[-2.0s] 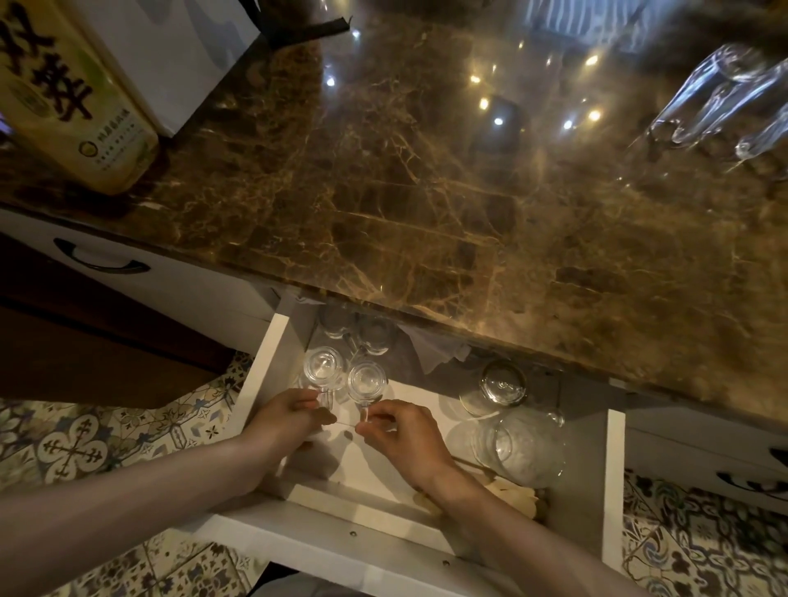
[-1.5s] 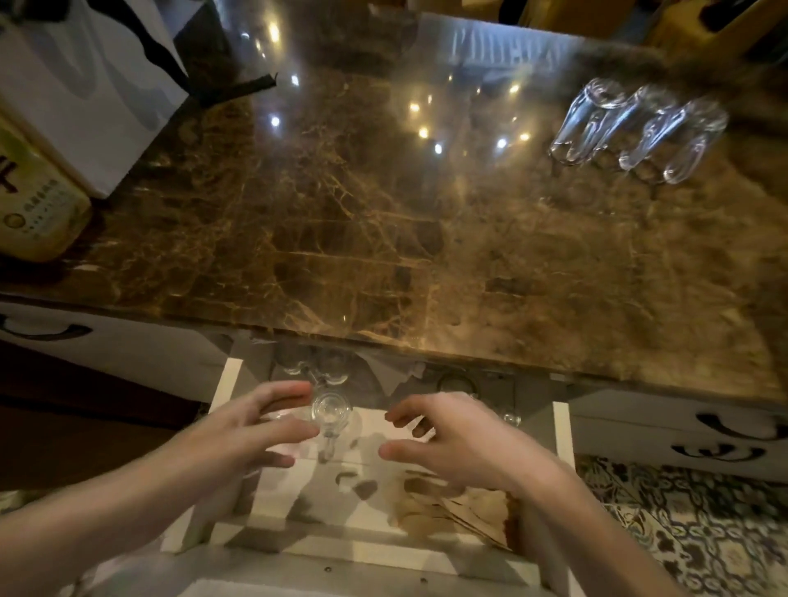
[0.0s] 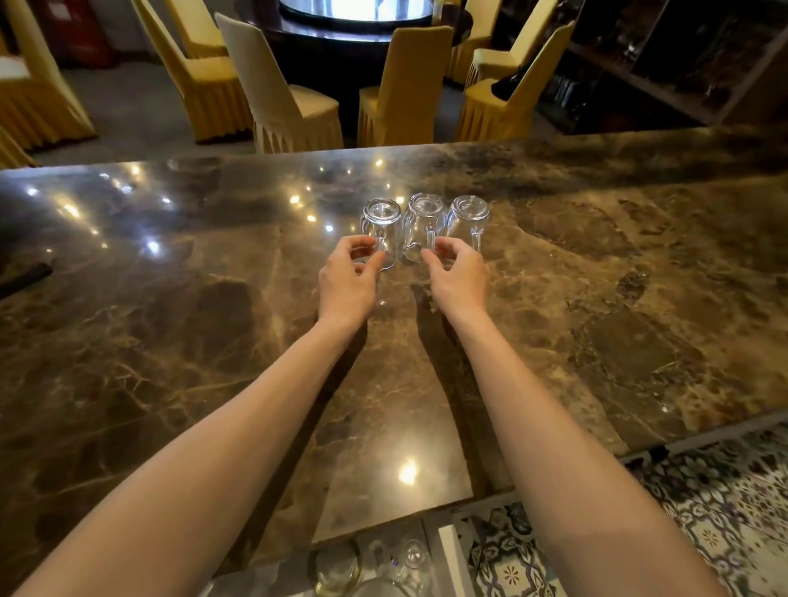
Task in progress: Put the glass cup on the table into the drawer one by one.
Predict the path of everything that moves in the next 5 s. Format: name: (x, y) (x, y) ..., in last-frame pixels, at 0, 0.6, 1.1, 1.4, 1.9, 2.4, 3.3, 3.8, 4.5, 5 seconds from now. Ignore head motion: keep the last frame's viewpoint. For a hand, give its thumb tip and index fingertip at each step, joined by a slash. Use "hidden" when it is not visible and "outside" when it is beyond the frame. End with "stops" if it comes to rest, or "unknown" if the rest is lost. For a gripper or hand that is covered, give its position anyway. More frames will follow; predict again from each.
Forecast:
small clear glass cup with handle: (380, 231) (376, 234) (322, 247) (247, 287) (107, 541) outside outside outside outside outside
small clear glass cup with handle: (424, 224) (418, 229) (374, 244) (315, 271) (204, 466) outside (233, 587) (235, 562) (237, 578) (237, 578)
left hand: (382, 248)/(372, 238) (380, 249)/(374, 245) (317, 281)/(311, 266) (229, 349)/(229, 326) outside outside outside outside outside outside
right hand: (423, 248)/(430, 242) (410, 245)/(411, 251) (359, 275)/(362, 275) (294, 321)/(298, 312) (177, 575)/(175, 540) outside outside (264, 590)/outside (263, 591)/(267, 587) (282, 580)/(282, 578)

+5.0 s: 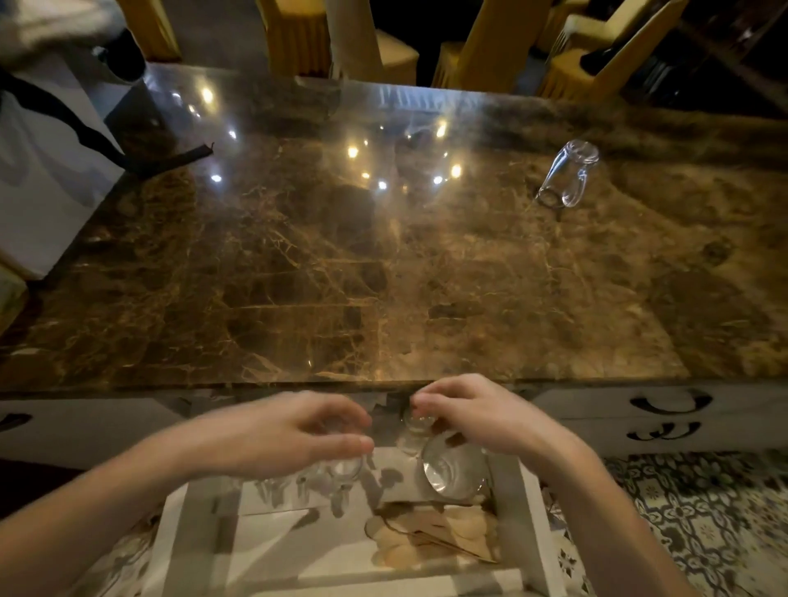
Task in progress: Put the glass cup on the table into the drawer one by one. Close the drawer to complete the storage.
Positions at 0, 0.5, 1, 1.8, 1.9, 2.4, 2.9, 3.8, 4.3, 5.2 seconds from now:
small clear glass cup with handle: (568, 174) (568, 174) (565, 174) (548, 192) (531, 209) (426, 399) (268, 536) (227, 553) (217, 559) (217, 559)
left hand: (375, 437)/(386, 417) (416, 315)/(391, 274) (422, 314)/(395, 278) (414, 320)/(390, 284) (413, 322)/(391, 284) (395, 331)/(390, 285) (388, 337)/(387, 288) (392, 338)/(390, 291) (378, 325)/(367, 286) (370, 330)/(361, 296)
right hand: (416, 387)/(407, 393) (563, 208)/(565, 199) (566, 187)/(585, 184) (536, 214)/(538, 214) (524, 235)/(525, 231) (445, 482)/(436, 457) (306, 559)/(315, 559) (276, 540)/(268, 542) (288, 513)/(284, 502) outside

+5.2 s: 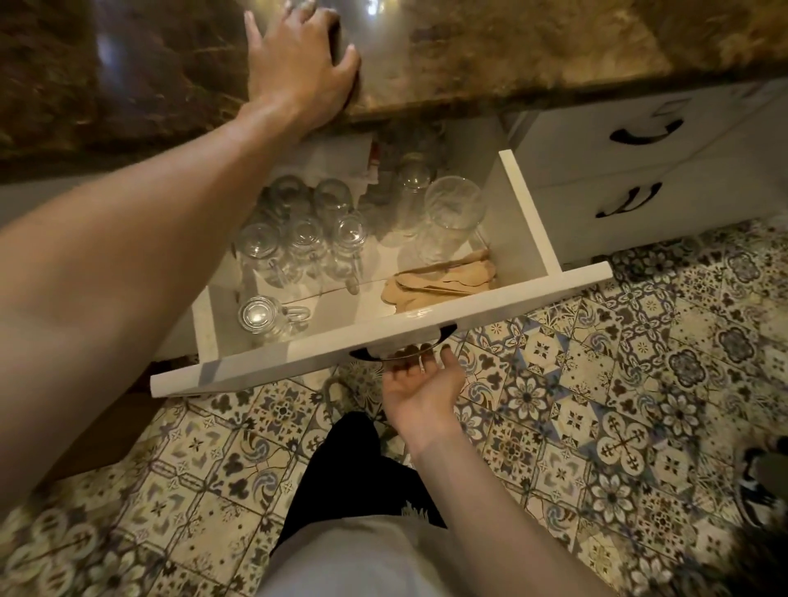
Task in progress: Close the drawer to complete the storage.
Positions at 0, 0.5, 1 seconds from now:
white drawer with black handle: (369, 268) (371, 242) (372, 220)
left hand: (354, 47)/(333, 20) (356, 39)/(332, 5) (353, 40)/(330, 1)

